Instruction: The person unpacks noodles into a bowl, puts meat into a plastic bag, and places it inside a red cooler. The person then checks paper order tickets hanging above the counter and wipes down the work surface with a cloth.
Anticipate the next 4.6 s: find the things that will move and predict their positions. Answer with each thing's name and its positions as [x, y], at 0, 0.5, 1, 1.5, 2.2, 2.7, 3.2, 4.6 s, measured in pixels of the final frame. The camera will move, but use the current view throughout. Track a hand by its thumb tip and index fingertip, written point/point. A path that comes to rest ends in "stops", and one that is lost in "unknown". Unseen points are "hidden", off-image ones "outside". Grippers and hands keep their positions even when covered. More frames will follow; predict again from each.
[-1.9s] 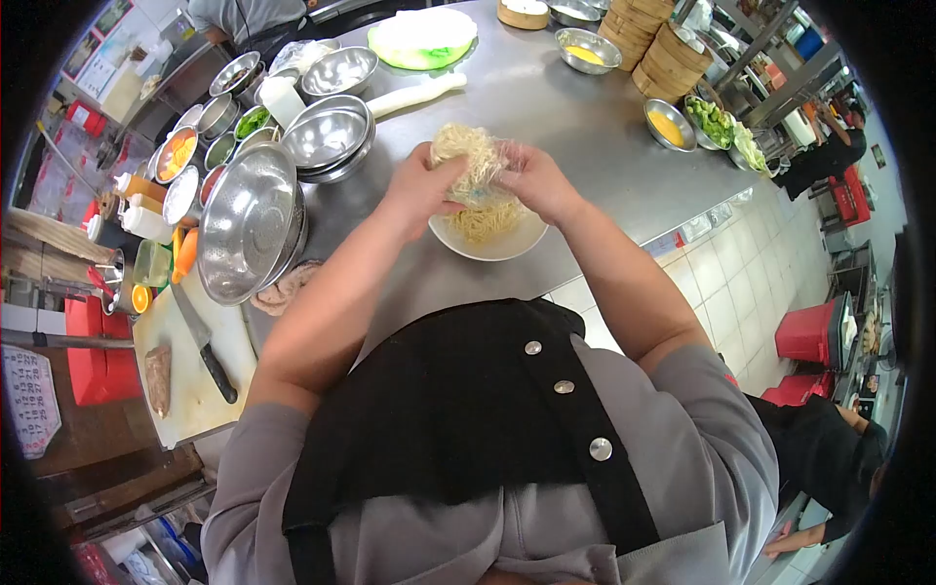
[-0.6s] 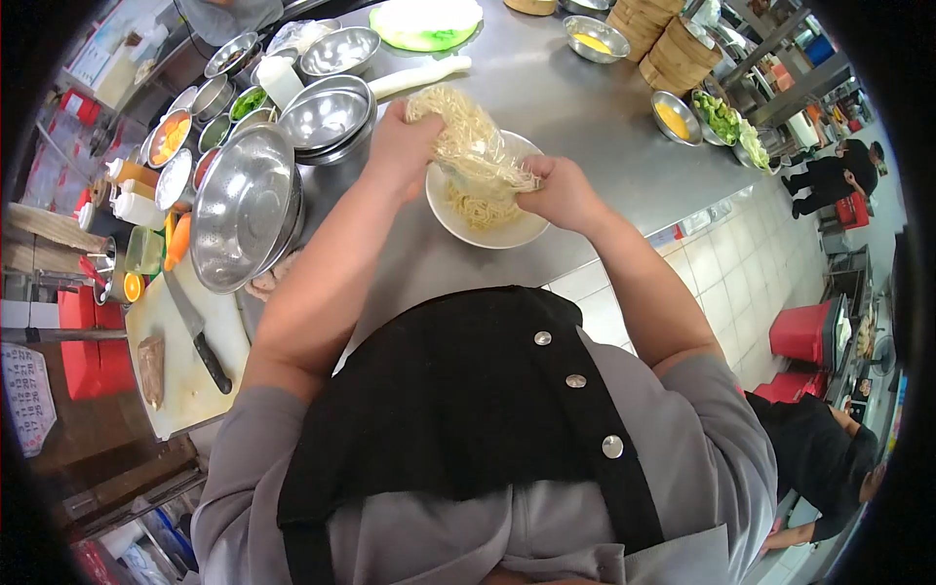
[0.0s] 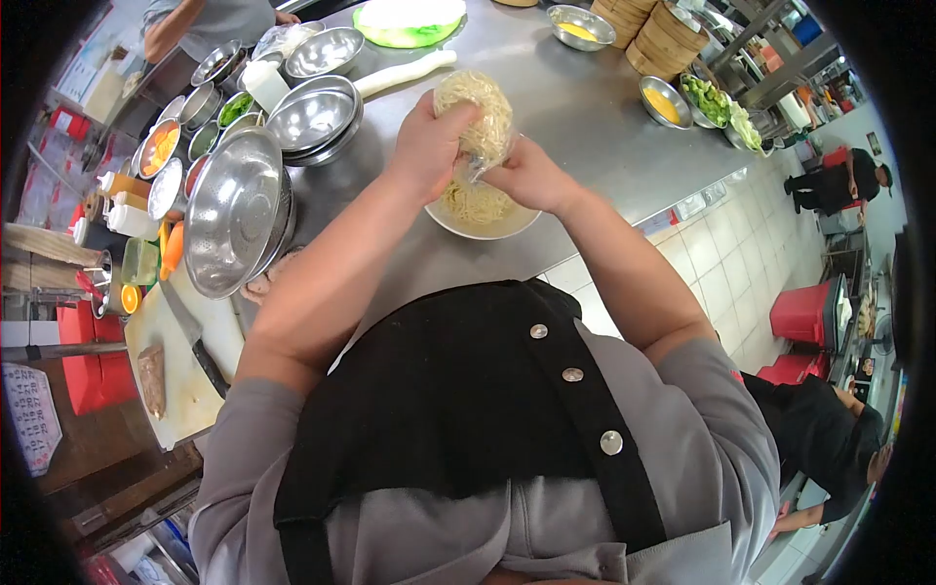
clear bag of noodles: [475, 120] [405, 89] [432, 71] [450, 46] [409, 26] [531, 107] [619, 75] [626, 61]
beige wiping cloth: [265, 281] [265, 281] [265, 281] [265, 281] [265, 281] [265, 281] [265, 281] [276, 313]
left hand: [471, 107]/[472, 91] [374, 66]/[385, 59] [393, 38]/[407, 32] [382, 5]/outside outside [476, 58]/[469, 75] [393, 143]/[396, 148] [300, 335]/[282, 313]
right hand: [475, 173]/[465, 146] [516, 195]/[508, 169] [468, 150]/[472, 155] [469, 160]/[456, 151] [508, 114]/[506, 90] [609, 64]/[596, 73] [676, 38]/[669, 44] [583, 234]/[574, 224]

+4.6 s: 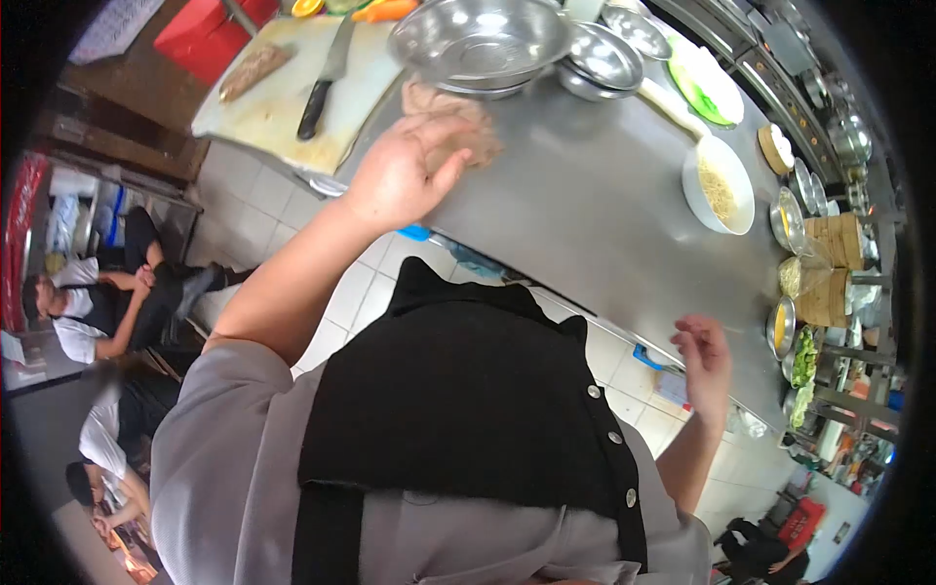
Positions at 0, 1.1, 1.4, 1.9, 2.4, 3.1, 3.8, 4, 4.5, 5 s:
small white plate: hidden hidden hidden hidden hidden hidden [524, 353] [611, 250] [644, 188] [644, 188]
left hand: [459, 155]/[467, 126] [326, 380]/[319, 372] [370, 385]/[362, 367] [362, 368]/[355, 348] [362, 365]/[355, 344] [351, 355]/[345, 330] [345, 307]/[342, 277] [360, 286]/[352, 256] [371, 279]/[358, 261] [391, 209]/[379, 199]
right hand: [684, 334]/[686, 322] [517, 204]/[514, 209] [549, 176]/[561, 174] [560, 156]/[570, 147] [564, 175]/[573, 167] [513, 254]/[517, 245] [526, 411]/[532, 409] [605, 298]/[609, 287] [703, 164]/[706, 152] unknown

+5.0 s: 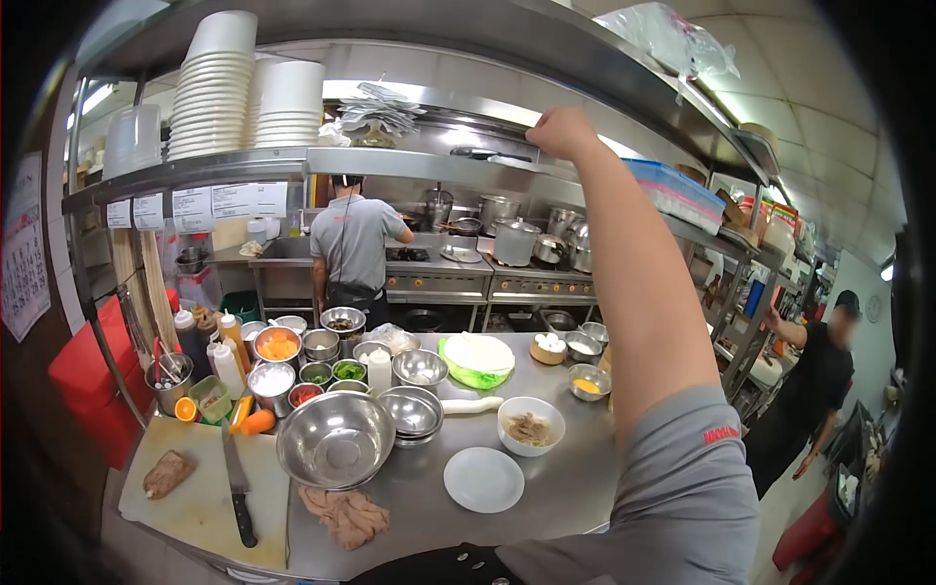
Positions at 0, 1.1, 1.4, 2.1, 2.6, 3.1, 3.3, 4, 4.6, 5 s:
stack of white napkins: hidden hidden [536, 167] [386, 488] [393, 494] [393, 494] [394, 499] [397, 502] [379, 496] [375, 492]
single white napkin: hidden hidden hidden hidden hidden hidden hidden [415, 509] [389, 514] [388, 507]
left hand: [332, 580]/[315, 576] outside outside [375, 493]/[394, 473] [387, 499]/[408, 492] [388, 495]/[414, 493] [389, 498]/[414, 494] [401, 506]/[412, 501] [383, 498]/[393, 491] [374, 499]/[389, 492]
right hand: [528, 136]/[540, 134] [495, 149]/[518, 142] [540, 191]/[535, 171] [421, 525]/[400, 488] [405, 530]/[406, 520] [405, 522]/[405, 516] [411, 512]/[411, 507] [422, 505]/[420, 500] [405, 558]/[381, 492] [394, 540]/[377, 492]

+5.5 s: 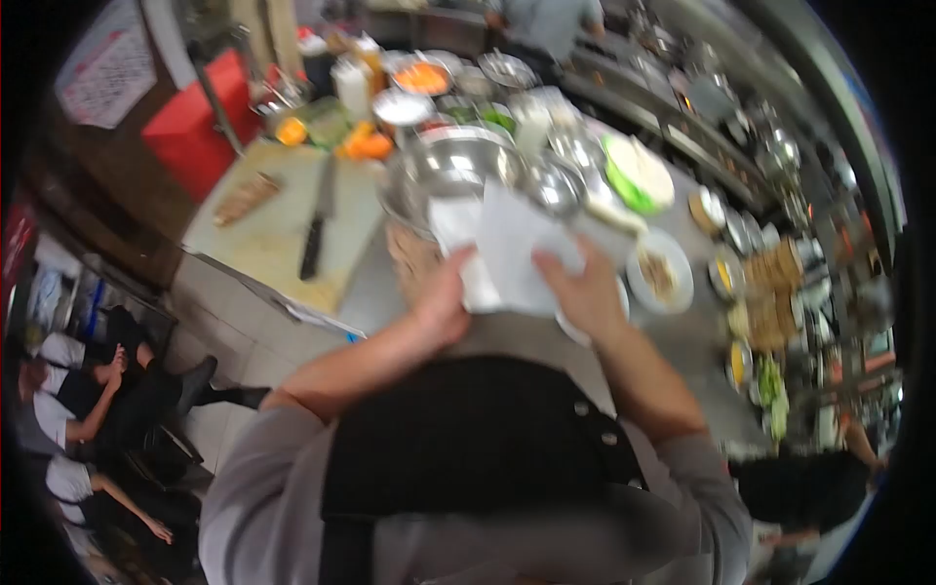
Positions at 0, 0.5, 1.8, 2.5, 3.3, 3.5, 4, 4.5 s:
white noodle bowl: [660, 273] [660, 273] [660, 273] [660, 273] [645, 279] [623, 285] [605, 293] [629, 297]
small white plate: [595, 310] [595, 310] [595, 310] [595, 310] [595, 310] [595, 310] [595, 310] [620, 320]
stack of white napkins: [465, 252] [488, 276] [481, 284] [479, 286] [484, 289] [486, 288] [483, 288] [472, 286]
single white napkin: [524, 252] [662, 255] [588, 297] [585, 297] [585, 297] hidden hidden hidden
left hand: [474, 245]/[492, 241] [470, 266]/[479, 262] [466, 280]/[473, 277] [462, 280]/[469, 279] [468, 283]/[476, 282] [470, 280]/[479, 281] [469, 282]/[477, 285] [456, 282]/[460, 277]
right hand: [538, 258]/[541, 241] [673, 238]/[670, 240] [605, 303]/[616, 284] [677, 301]/[684, 304] [665, 313]/[660, 305] [644, 319]/[639, 308] [630, 316]/[628, 319] [644, 314]/[641, 315]

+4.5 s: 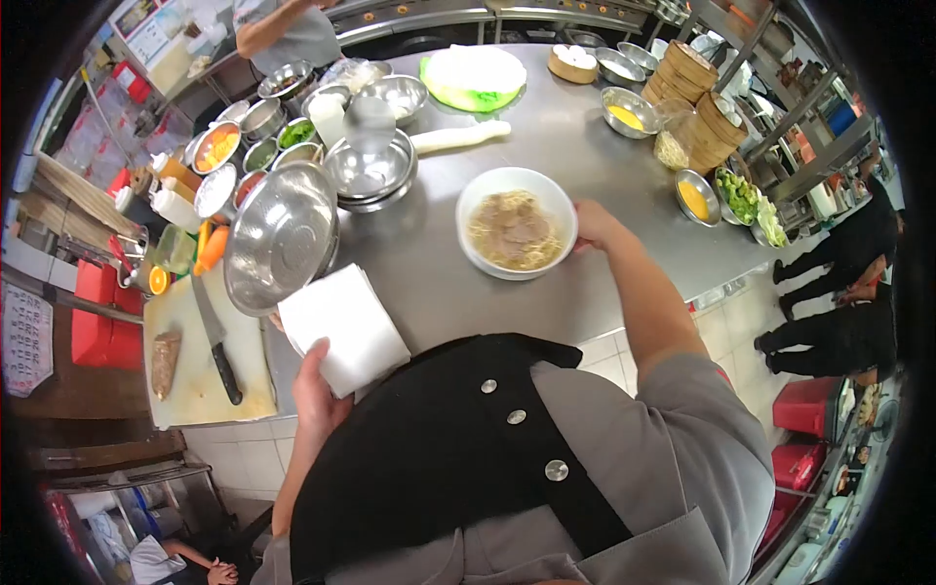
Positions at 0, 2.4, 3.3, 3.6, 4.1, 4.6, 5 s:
white noodle bowl: [516, 221] [574, 162] stops
small white plate: [506, 266] [564, 177] stops
beige wiping cloth: [286, 337] [286, 337] [277, 319] [296, 427] [221, 382] [251, 257] [358, 358]
right hand: [552, 219]/[552, 219] [538, 258]/[533, 258] [276, 352]/[267, 337] [278, 434]/[267, 426] [212, 412]/[209, 408] [226, 301]/[223, 291] [267, 385]/[279, 371]

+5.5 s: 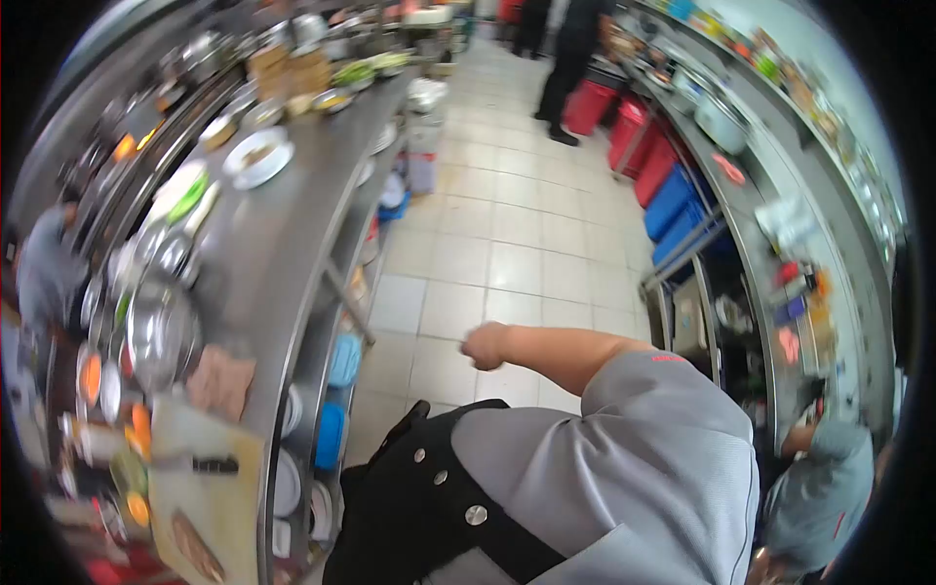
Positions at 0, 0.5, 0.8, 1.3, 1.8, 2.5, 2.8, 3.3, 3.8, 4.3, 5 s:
empty clear plastic bag: hidden hidden hidden hidden hidden hidden [814, 228] [821, 224] [827, 214] [765, 268] [691, 370]
left hand: [336, 463]/[333, 467] [450, 335]/[438, 337] [470, 290]/[457, 290] [512, 205]/[502, 205] [612, 224]/[603, 225] [810, 214]/[809, 208] [817, 226]/[815, 223] [823, 217]/[820, 222] [829, 201]/[832, 211] [776, 272]/[764, 279] [750, 413]/[726, 430]
right hand: [477, 365]/[472, 355] [639, 370]/[639, 377] [646, 385]/[642, 392] [645, 361]/[641, 372] [653, 383]/[647, 389] [632, 369]/[630, 373] [617, 339]/[613, 344] [619, 323]/[613, 328] [627, 286]/[620, 286] [663, 283]/[657, 301] [658, 334]/[655, 342]

